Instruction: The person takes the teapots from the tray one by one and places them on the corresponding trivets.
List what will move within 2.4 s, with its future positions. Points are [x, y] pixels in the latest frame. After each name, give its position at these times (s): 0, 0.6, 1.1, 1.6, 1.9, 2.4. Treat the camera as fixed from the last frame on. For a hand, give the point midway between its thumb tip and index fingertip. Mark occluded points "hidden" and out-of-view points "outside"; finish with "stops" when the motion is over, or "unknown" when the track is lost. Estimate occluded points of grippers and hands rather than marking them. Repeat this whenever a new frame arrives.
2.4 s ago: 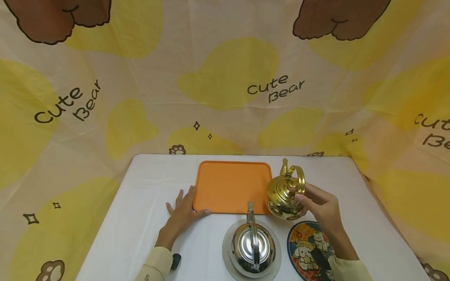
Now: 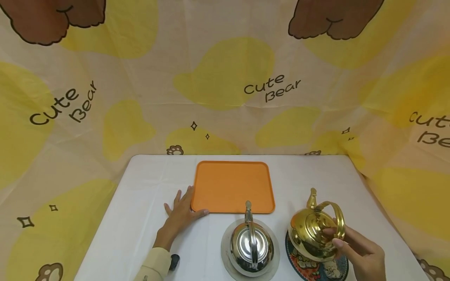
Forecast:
gold teapot: [314, 232] [319, 240] [320, 244] stops
right hand: [333, 233] [336, 241] [335, 245] [334, 250] [335, 252] [341, 246]

